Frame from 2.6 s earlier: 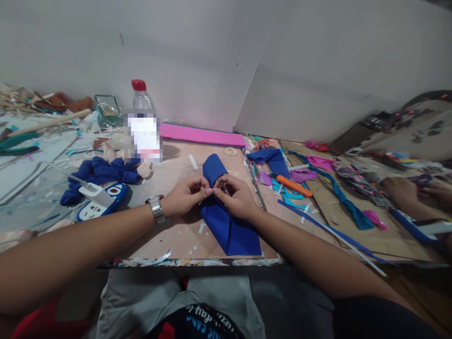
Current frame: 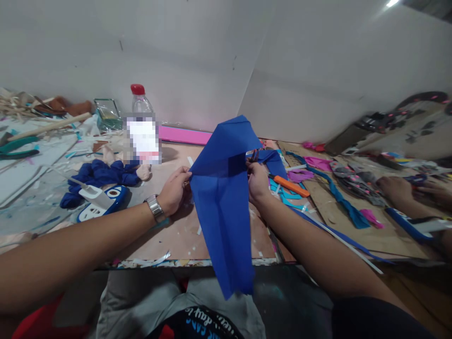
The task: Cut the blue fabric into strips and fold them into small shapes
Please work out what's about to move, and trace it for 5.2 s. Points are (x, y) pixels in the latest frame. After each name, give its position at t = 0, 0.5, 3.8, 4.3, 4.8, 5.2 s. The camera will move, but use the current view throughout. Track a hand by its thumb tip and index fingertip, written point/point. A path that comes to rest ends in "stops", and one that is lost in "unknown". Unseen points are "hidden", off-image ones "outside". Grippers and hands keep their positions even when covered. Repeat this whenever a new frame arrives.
large blue fabric sheet: (222, 188) (227, 199) (219, 224) (208, 208) (217, 210) (220, 207)
pink thread snips: (253, 160) hidden (229, 173) (239, 171) (243, 163) (243, 164)
left hand: (196, 173)/(189, 177) (210, 185)/(198, 184) (207, 217)/(213, 222) (194, 171)/(200, 175) (202, 180)/(185, 158) (203, 182)/(196, 164)

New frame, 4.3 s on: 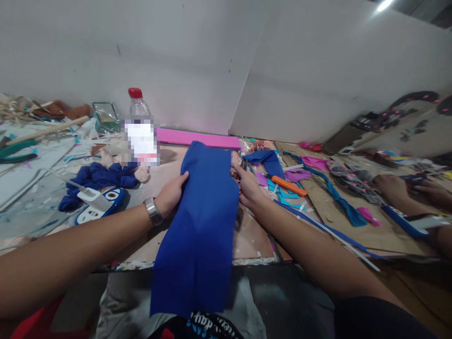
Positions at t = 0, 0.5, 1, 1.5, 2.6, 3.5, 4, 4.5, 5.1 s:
large blue fabric sheet: (206, 209) (215, 210) (218, 208) (217, 206) (227, 207) (211, 174) (208, 179) (211, 183) (201, 172)
pink thread snips: (237, 171) (240, 164) (241, 164) (236, 166) hidden hidden hidden (233, 165) (223, 182)
left hand: (192, 172)/(198, 176) (200, 181)/(183, 160) (200, 183)/(194, 165) (202, 189)/(202, 175) (206, 193)/(212, 172) (196, 159)/(193, 153) (197, 167)/(197, 160) (205, 197)/(210, 188) (190, 181)/(197, 173)
right hand: (230, 162)/(229, 168) (223, 170)/(225, 164) (226, 174)/(230, 159) (229, 178)/(223, 161) (233, 171)/(226, 148) (224, 165)/(226, 159) unknown

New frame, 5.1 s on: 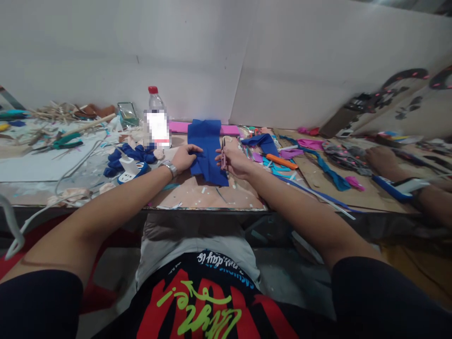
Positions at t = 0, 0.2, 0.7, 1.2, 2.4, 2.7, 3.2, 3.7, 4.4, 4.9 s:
large blue fabric sheet: (206, 151) (206, 151) (207, 150) (209, 149) (207, 139) stops
pink thread snips: (223, 156) (227, 170) (214, 197) (213, 197) (215, 175) (214, 175) (214, 180) (214, 180) (218, 179) (219, 175)
left hand: (197, 158)/(203, 152) (200, 157)/(203, 151) (206, 156)/(203, 148) (209, 163)/(208, 154) (203, 158)/(193, 148) (207, 164)/(201, 156) (203, 165)/(198, 156) (205, 167)/(203, 160) (205, 167)/(201, 155) (207, 170)/(204, 153)
right hand: (224, 147)/(217, 152) (225, 158)/(217, 165) (212, 184)/(206, 190) (212, 183)/(205, 188) (213, 164)/(210, 174) (212, 165)/(209, 176) (212, 171)/(207, 183) (213, 175)/(211, 185) (216, 172)/(215, 185) (219, 168)/(216, 179)

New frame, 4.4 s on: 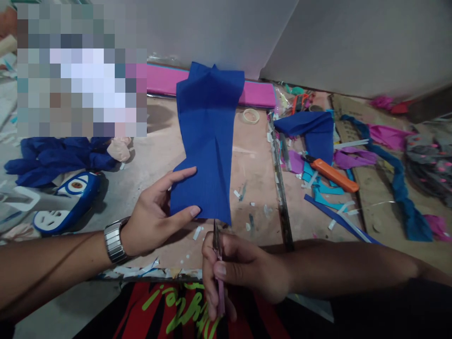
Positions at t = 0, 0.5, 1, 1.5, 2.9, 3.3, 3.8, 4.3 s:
pink thread snips: (219, 266) (224, 260) (228, 255) (225, 256) (225, 252) (221, 251) (220, 243) (221, 242)
left hand: (199, 207)/(195, 171) (202, 212)/(200, 171) (203, 212)/(203, 173) (203, 217)/(204, 175) (204, 227)/(219, 201) (203, 228)/(223, 207) stops
right hand: (218, 264)/(213, 264) (225, 246)/(215, 257) (228, 236)/(218, 251) (227, 240)/(215, 249) (226, 261)/(207, 258) (214, 263)/(210, 262) (207, 253)/(210, 257) (208, 250)/(208, 255)

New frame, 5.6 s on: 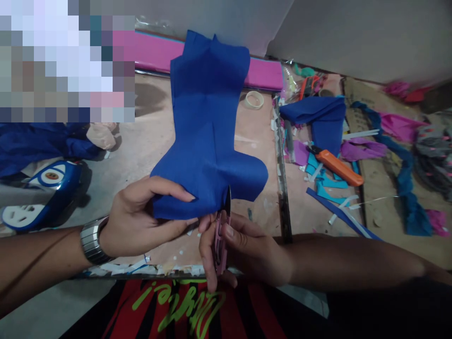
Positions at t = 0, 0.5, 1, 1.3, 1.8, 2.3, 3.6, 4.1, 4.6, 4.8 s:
large blue fabric sheet: (206, 127) (206, 127) (206, 128) (205, 128) (204, 127) (202, 132) (204, 134) (199, 136) (193, 142) (193, 141)
pink thread snips: (222, 235) (218, 252) (214, 255) (216, 258) (222, 259) (218, 256) (200, 280) (211, 270) (211, 284) (212, 282)
left hand: (189, 213)/(188, 198) (192, 208)/(188, 189) (194, 214)/(193, 188) (195, 218)/(199, 191) (197, 224)/(210, 196) (197, 219)/(203, 192) (194, 214)/(185, 180) (198, 228)/(190, 189) stops
right hand: (222, 221)/(203, 230) (218, 252)/(206, 264) (209, 277)/(200, 275) (210, 277)/(203, 275) (216, 277)/(209, 273) (221, 239)/(202, 249) (202, 277)/(187, 281) (210, 263)/(200, 272) (213, 278)/(206, 288) (213, 275)/(206, 288)

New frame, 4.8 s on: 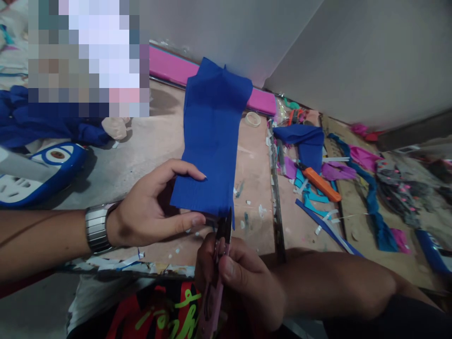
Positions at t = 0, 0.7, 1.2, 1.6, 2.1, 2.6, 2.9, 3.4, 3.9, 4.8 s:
pink thread snips: (218, 269) (222, 272) (222, 268) (221, 268) (220, 272) (228, 267) (228, 265) stops
left hand: (206, 217)/(202, 180) (205, 216)/(202, 180) (204, 217)/(202, 180) (205, 216)/(201, 180) (201, 214)/(201, 180) (201, 215)/(199, 185) (193, 206)/(193, 188) (189, 205)/(193, 191) (189, 205)/(194, 191) (198, 209)/(204, 187)
right hand: (222, 258)/(209, 280) (229, 258)/(210, 277) (228, 254)/(213, 277) (225, 252)/(213, 276) (225, 252)/(214, 278) (235, 253)/(218, 275) (233, 250)/(219, 275) (230, 242)/(216, 268) (229, 242)/(216, 270) (226, 244)/(216, 274)

